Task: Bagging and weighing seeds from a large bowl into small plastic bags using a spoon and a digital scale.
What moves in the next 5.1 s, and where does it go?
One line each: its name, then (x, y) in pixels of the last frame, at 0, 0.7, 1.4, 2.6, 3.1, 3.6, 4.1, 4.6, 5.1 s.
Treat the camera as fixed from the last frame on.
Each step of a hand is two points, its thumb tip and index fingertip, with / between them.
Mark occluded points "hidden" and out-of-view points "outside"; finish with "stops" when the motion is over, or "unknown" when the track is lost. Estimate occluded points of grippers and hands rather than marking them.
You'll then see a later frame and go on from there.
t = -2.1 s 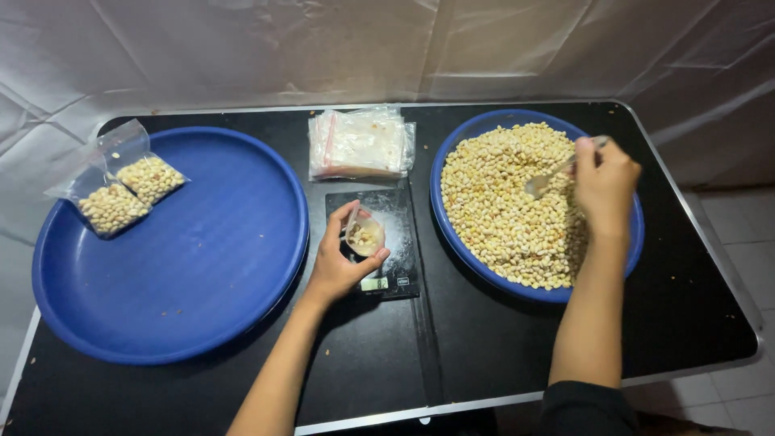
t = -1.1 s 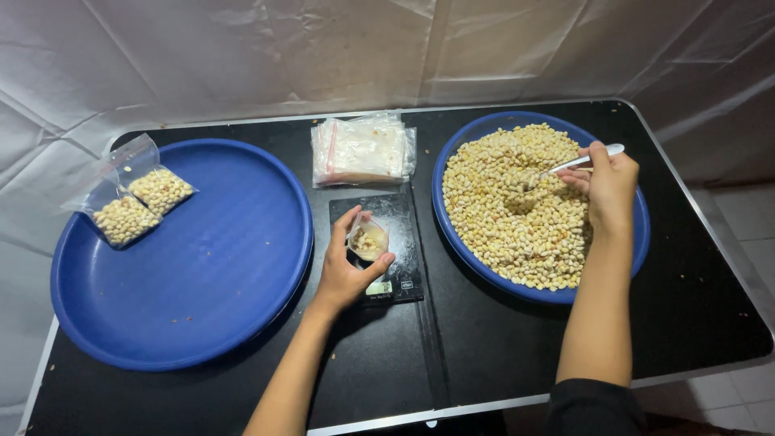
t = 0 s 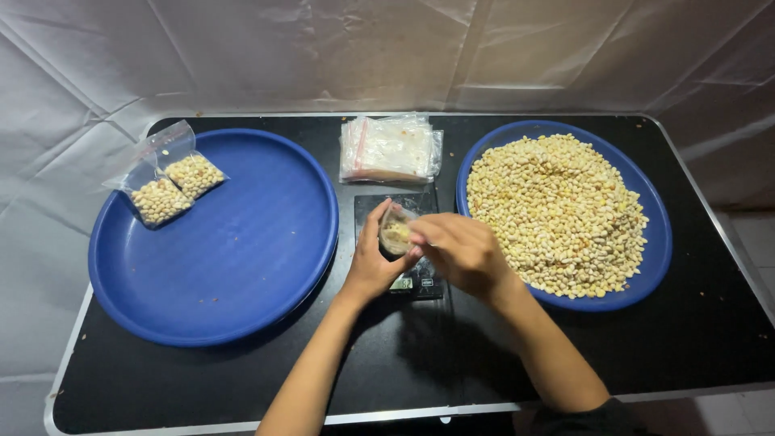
metal spoon: hidden (641, 256) (588, 269) (528, 247) (445, 241) (468, 233) (589, 235) (587, 241) (552, 245)
left hand: (424, 251)/(390, 199) (417, 253)/(386, 200) (415, 260)/(386, 199) (417, 262)/(384, 200) (416, 260)/(386, 199) (417, 259)/(387, 199) (418, 266)/(386, 199) stops
right hand: (414, 236)/(405, 229) (680, 240)/(664, 249) (616, 260)/(597, 263) (561, 240)/(540, 245) (460, 236)/(448, 246) (495, 221)/(476, 233) (625, 236)/(607, 235) (604, 239)/(595, 240) (546, 237)/(574, 229)

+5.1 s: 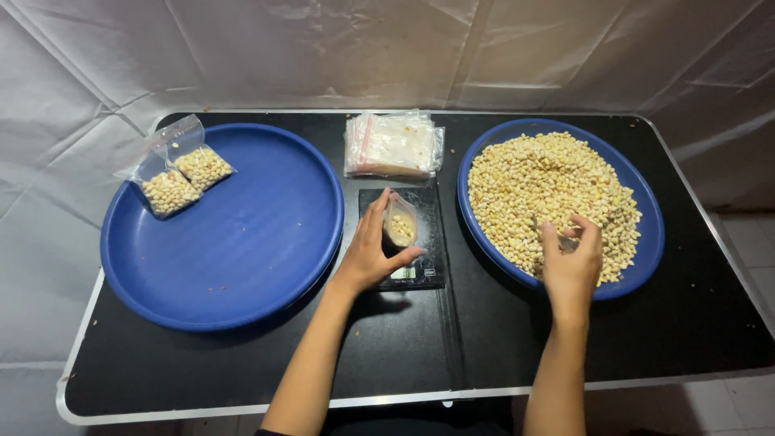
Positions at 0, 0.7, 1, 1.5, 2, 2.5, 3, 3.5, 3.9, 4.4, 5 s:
small zip bag of seeds: (401, 224) (401, 226) (404, 229) (409, 230) (410, 229) (413, 234) stops
left hand: (421, 255)/(388, 190) (382, 214)/(388, 189) (388, 212)/(392, 203) (389, 215)/(384, 199) (394, 216)/(386, 194) (412, 229)/(399, 200) (415, 234)/(402, 203) (416, 234)/(402, 198) (404, 230)/(391, 193) (393, 226)/(376, 189) (394, 227)/(373, 190)
right hand: (546, 227)/(572, 219) (406, 249)/(406, 239) (418, 246)/(416, 243) (438, 217)/(438, 210) (434, 218)/(445, 200) (428, 222)/(443, 207) (415, 230)/(432, 218) (414, 231)/(433, 219) (421, 229)/(440, 217) (429, 226)/(448, 214) (437, 223)/(455, 212)

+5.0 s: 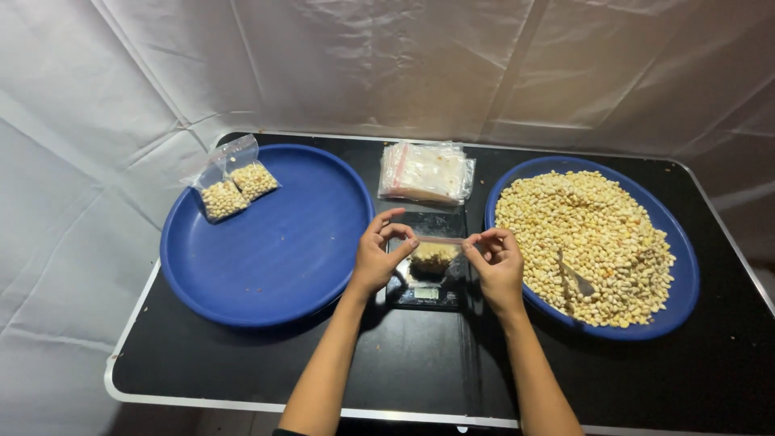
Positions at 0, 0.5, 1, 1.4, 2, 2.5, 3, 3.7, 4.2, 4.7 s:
small zip bag of seeds: (434, 254) (424, 249) (362, 189) (289, 147) (292, 141) (295, 156) stops
empty clear zip bag: hidden hidden hidden hidden hidden hidden hidden (433, 179) (470, 176) (480, 147)
left hand: (421, 245)/(403, 210) (411, 228)/(410, 226) (327, 163)/(329, 160) (263, 124)/(264, 125) (307, 153)/(299, 139) (387, 165)/(382, 159) (405, 170)/(396, 169) (415, 162)/(423, 163) (462, 199)/(470, 185) (473, 175)/(459, 163)
right hand: (462, 245)/(480, 236) (484, 235)/(497, 235) (492, 238)/(494, 243) (487, 240)/(488, 245) (475, 249)/(474, 248) (474, 249)/(474, 249) (471, 254)/(469, 254) (467, 252)/(466, 250) (465, 172)/(472, 169) (476, 170)/(477, 162)

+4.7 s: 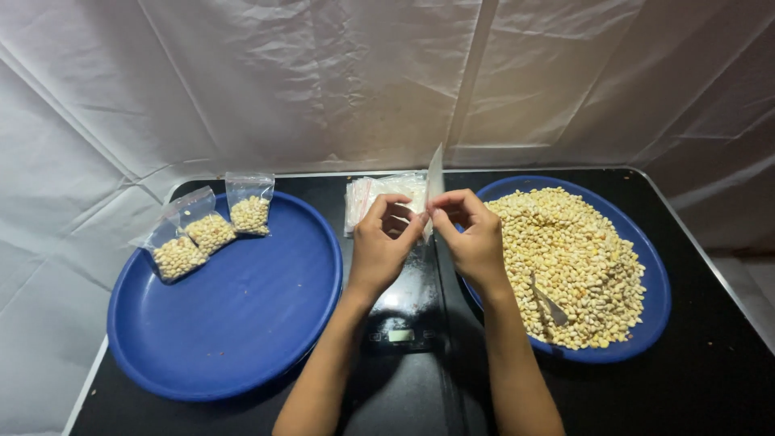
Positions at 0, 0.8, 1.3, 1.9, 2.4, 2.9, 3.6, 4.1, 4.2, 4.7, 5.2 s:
empty clear zip bag: (434, 188) (382, 220) (414, 228) (415, 227) (405, 220) (403, 216) (401, 219) (399, 222) (394, 222) stops
left hand: (428, 217)/(414, 205) (412, 234)/(405, 242) (410, 243)/(404, 253) (388, 227)/(389, 219) (384, 218)/(380, 217) (382, 215)/(379, 217) (373, 209)/(366, 226) (371, 211)/(369, 213) (365, 203)/(360, 218) (359, 194)/(361, 207) (350, 191)/(351, 207)
right hand: (432, 211)/(432, 202) (418, 229)/(413, 227) (429, 222)/(429, 219) (440, 215)/(458, 202) (454, 208)/(436, 207) (442, 207)/(447, 211) (442, 214)/(449, 219) (440, 221)/(440, 225) (431, 229)/(431, 235) (441, 217)/(439, 223) (432, 224)/(432, 222)

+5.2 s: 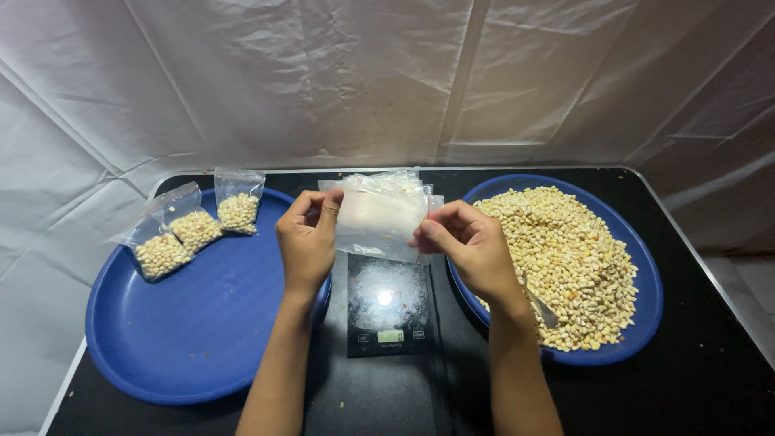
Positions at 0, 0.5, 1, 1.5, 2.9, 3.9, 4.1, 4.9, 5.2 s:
metal spoon: (538, 303) (538, 303) (538, 303) (538, 303) (538, 303) (538, 303) (523, 304) (490, 308) (483, 309)
empty clear zip bag: (380, 222) (384, 232) (377, 257) (352, 254) (412, 223) (405, 252) (395, 251) (365, 233) (355, 229)
left hand: (338, 189)/(339, 206) (441, 277)/(416, 196) (407, 286)/(369, 215) (295, 197)/(353, 185) (370, 224)/(367, 227) (438, 280)/(398, 222) (429, 275)/(385, 208) (404, 245)/(350, 183) (396, 240)/(341, 179)
right hand: (422, 225)/(423, 222) (412, 233)/(411, 229) (453, 252)/(447, 247) (410, 274)/(405, 255) (443, 236)/(440, 237) (423, 277)/(415, 260) (499, 270)/(493, 252) (509, 306)/(498, 285) (485, 308)/(487, 289)

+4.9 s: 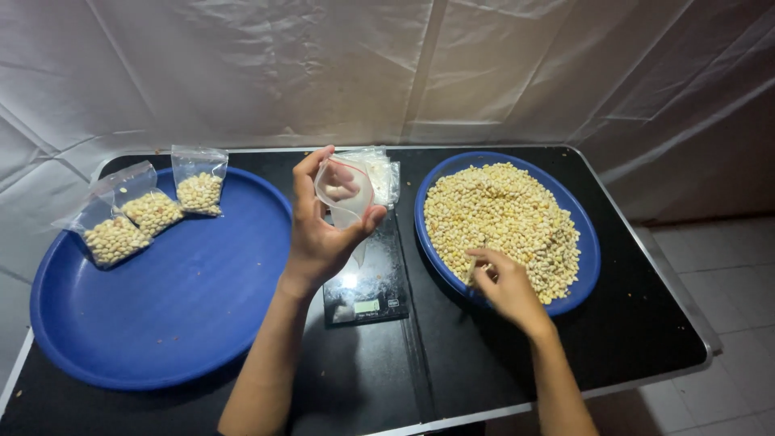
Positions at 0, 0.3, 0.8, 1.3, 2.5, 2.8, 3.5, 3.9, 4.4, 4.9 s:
metal spoon: (460, 271) (452, 274) (521, 252) (596, 228) (573, 223) (552, 249) (546, 249) (546, 245) (545, 244) (551, 249)
empty clear zip bag: (345, 200) (335, 196) (338, 194) (335, 188) (336, 186) (335, 189) (343, 199) (364, 264) (390, 289) (385, 273)
left hand: (384, 210)/(329, 151) (376, 205)/(319, 148) (376, 207)/(321, 146) (365, 195)/(315, 147) (364, 193)/(317, 150) (363, 195)/(317, 150) (379, 211)/(340, 166) (388, 246)/(359, 210) (414, 335)/(397, 247) (398, 294)/(393, 233)
right hand: (475, 271)/(464, 253) (454, 274)/(455, 257) (469, 257)/(466, 250) (628, 208)/(612, 213) (598, 211)/(584, 217) (575, 242)/(558, 245) (564, 247)/(547, 245) (577, 243)/(554, 242) (575, 243)/(554, 243) (578, 247)/(559, 247)

